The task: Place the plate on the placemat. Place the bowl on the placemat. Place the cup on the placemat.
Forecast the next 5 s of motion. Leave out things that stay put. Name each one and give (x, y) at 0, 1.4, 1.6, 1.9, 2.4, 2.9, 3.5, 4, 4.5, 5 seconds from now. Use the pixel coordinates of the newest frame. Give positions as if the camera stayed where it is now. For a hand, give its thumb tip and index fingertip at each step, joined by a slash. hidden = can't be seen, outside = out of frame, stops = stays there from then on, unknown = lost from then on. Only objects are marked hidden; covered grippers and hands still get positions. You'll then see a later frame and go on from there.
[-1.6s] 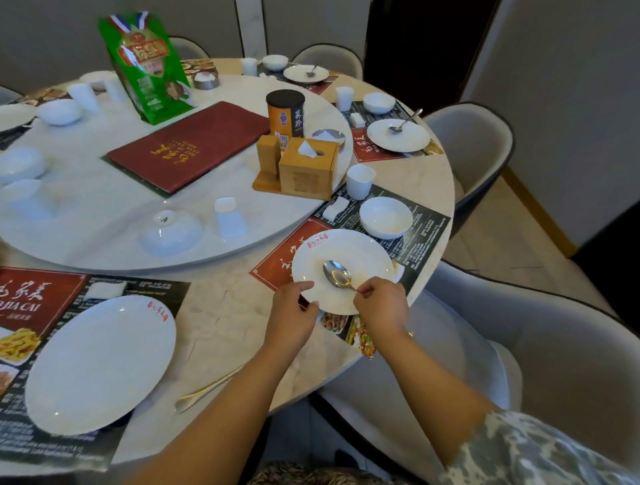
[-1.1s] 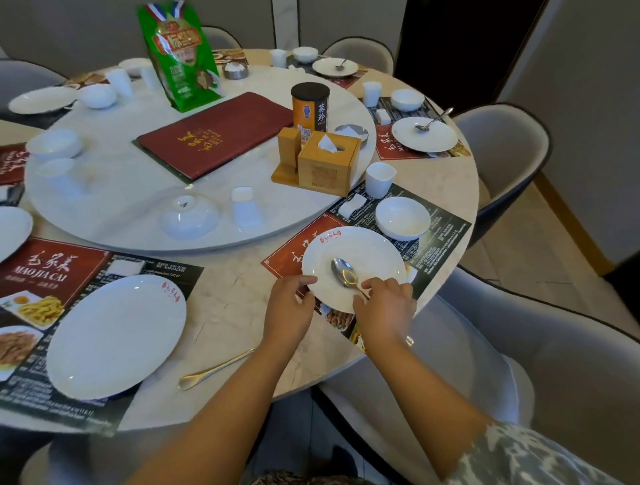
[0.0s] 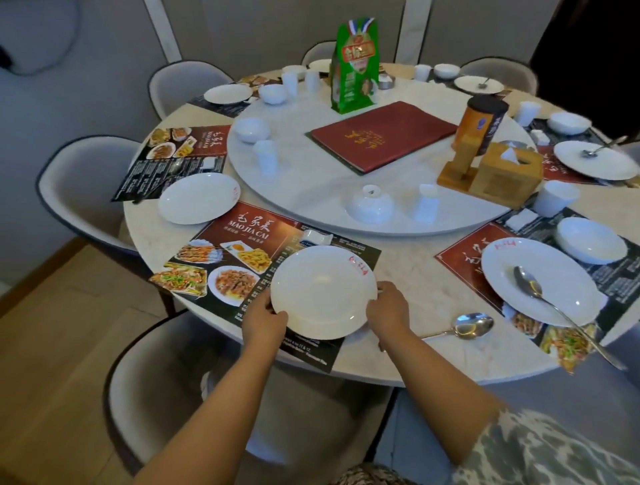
white plate with red logo: (323, 292) (237, 254) stops
small white bowl: (371, 204) (371, 204) (371, 204) (371, 204) (350, 195) (321, 264) (312, 281) stops
small white cup: (426, 202) (426, 202) (426, 202) (426, 202) (426, 202) (426, 202) (426, 202) (426, 202) (427, 197) (397, 188)
left hand: (284, 313)/(281, 286) (264, 234)/(269, 220) (309, 214)/(316, 205) (337, 214)/(339, 201) (328, 206)/(329, 190) (292, 255)/(293, 255) (280, 274)/(285, 274) (346, 232)/(354, 226) (393, 228)/(394, 218) (375, 201)/(379, 204)
right hand: (364, 291)/(367, 288) (305, 222)/(297, 218) (341, 203)/(337, 194) (348, 210)/(364, 178) (345, 193)/(359, 177) (345, 240)/(335, 251) (337, 275)/(334, 272) (398, 240)/(389, 231) (417, 203)/(429, 175) (397, 188)/(417, 171)

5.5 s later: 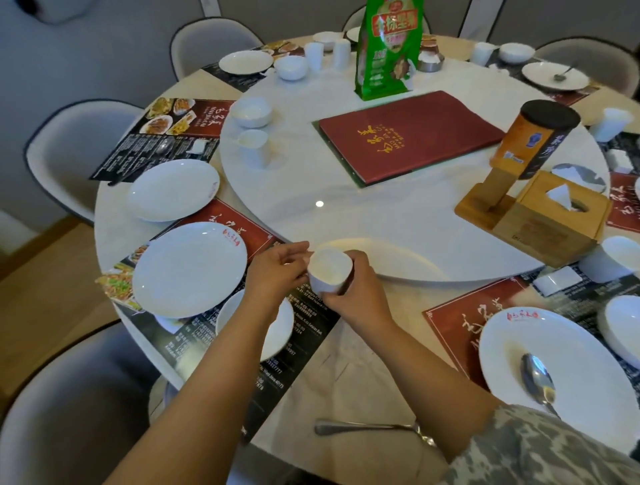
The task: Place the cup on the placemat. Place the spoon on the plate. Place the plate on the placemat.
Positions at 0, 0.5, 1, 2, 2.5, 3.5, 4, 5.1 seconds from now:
small white cup: (329, 271) (322, 279) stops
long metal spoon: (390, 428) (390, 428) (390, 428) (365, 411) (206, 359) (164, 289) (181, 291) (181, 291)
left hand: (307, 258)/(307, 243) (296, 270)/(305, 255) (332, 406)/(342, 399) (327, 450)/(321, 440) (170, 411)/(180, 416) (117, 305)/(126, 312) (78, 250)/(95, 255) (140, 175)/(152, 167)
right hand: (314, 290)/(339, 255) (307, 302)/(332, 268) (371, 382)/(365, 360) outside/(386, 464) (249, 458)/(244, 426) (152, 333)/(160, 311) (130, 267)/(129, 253) (172, 196)/(193, 186)

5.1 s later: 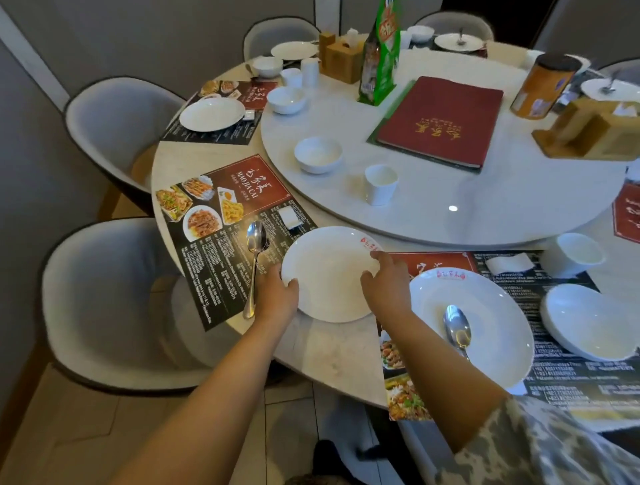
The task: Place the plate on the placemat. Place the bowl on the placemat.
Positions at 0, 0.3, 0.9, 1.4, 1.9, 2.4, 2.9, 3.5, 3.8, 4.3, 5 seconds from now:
white plate with red logo: (332, 274) (328, 272) (220, 216) (216, 193) stops
small white bowl: (318, 155) (318, 155) (318, 155) (318, 155) (318, 155) (318, 155) (316, 156) (249, 204) (218, 238) (226, 242) (226, 241)
left hand: (295, 278)/(287, 263) (282, 281)/(283, 257) (170, 215)/(175, 197) (172, 192)/(175, 177) (178, 192)/(184, 179) (242, 159)/(254, 153) (292, 155)/(295, 151) (219, 192)/(227, 178) (189, 227)/(199, 215) (198, 234)/(207, 222) (220, 270)/(207, 222)
right hand: (368, 274)/(371, 252) (374, 269)/(379, 246) (263, 217)/(266, 202) (256, 197)/(249, 194) (258, 198)/(249, 195) (310, 161)/(323, 155) (324, 164)/(339, 158) (261, 217)/(278, 204) (231, 251)/(244, 234) (241, 253)/(248, 237) (259, 271)/(264, 272)

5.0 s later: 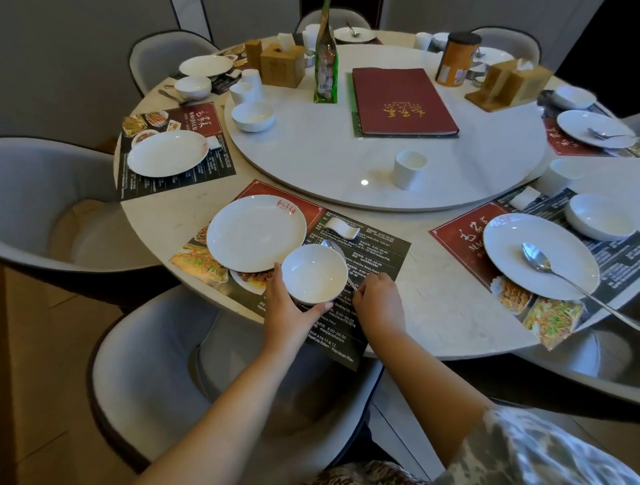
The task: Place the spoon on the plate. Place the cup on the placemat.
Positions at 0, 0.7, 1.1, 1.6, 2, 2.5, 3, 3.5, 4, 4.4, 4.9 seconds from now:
small white bowl: (314, 274) (327, 267) stops
long metal spoon: (350, 282) (356, 249) (316, 223) (236, 231) (233, 249) (240, 253) (244, 242) stops
small white cup: (408, 169) (408, 169) (408, 169) (408, 169) (408, 169) (408, 169) (408, 169) (408, 169) (406, 170) (395, 208) (387, 234)
left hand: (334, 304)/(280, 264) (346, 295)/(298, 253) (289, 259)/(289, 255) (226, 263)/(230, 280) (219, 273)/(218, 291) (213, 274)/(209, 292) (291, 205)/(295, 213) (376, 161)/(381, 148) (389, 162)/(398, 156) (365, 197)/(382, 195) (356, 223)/(374, 225)
right hand: (364, 288)/(364, 287) (363, 254)/(365, 255) (320, 229)/(315, 230) (257, 241)/(249, 239) (257, 254)/(246, 249) (270, 246)/(258, 238) (314, 218)/(304, 209) (396, 183)/(421, 155) (397, 172)/(425, 155) (381, 214)/(409, 190) (370, 241)/(402, 218)

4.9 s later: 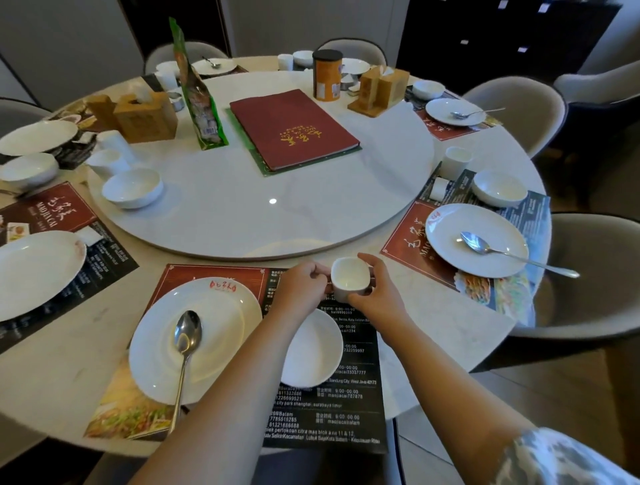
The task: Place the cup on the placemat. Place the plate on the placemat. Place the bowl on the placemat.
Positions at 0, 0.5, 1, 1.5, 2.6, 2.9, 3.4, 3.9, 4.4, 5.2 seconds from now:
white plate with red logo: (32, 273) (32, 273) (32, 273) (32, 273) (23, 276) outside (2, 233) stops
small white bowl: (132, 188) (132, 188) (132, 188) (132, 188) (132, 188) (132, 188) (132, 188) (132, 188) (131, 187) (26, 261)
left hand: (316, 281)/(336, 276) (283, 274)/(298, 269) (11, 370)/(30, 362) outside outside outside outside outside (88, 195)/(102, 185) outside
right hand: (338, 294)/(358, 256) (322, 288)/(327, 252) (101, 361)/(94, 334) outside (51, 277)/(81, 254) (27, 245)/(55, 226) (30, 226)/(55, 211) (50, 213)/(49, 202) (139, 197)/(166, 191) (31, 273)/(59, 255)

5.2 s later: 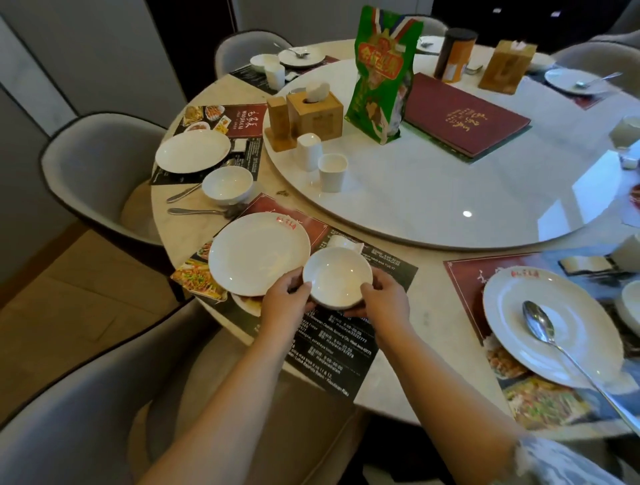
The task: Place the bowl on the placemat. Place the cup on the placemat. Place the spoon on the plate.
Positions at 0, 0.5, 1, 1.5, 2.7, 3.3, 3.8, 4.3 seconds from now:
small white bowl: (337, 278) (331, 298) stops
small white cup: (333, 172) (333, 172) (333, 172) (334, 171) (395, 256) (392, 261) stops
left hand: (307, 283)/(305, 268) (299, 303)/(299, 285) (310, 209)/(317, 197) (313, 179)/(319, 161) (366, 254)/(384, 242) (247, 303)/(265, 291) (157, 318)/(172, 301) (53, 261)/(68, 249)
right hand: (366, 288)/(368, 267) (359, 299)/(366, 283) (343, 206)/(352, 188) (329, 177)/(342, 156) (384, 266)/(410, 245) (349, 345)/(353, 324) (214, 353)/(212, 331) (106, 283)/(114, 267)

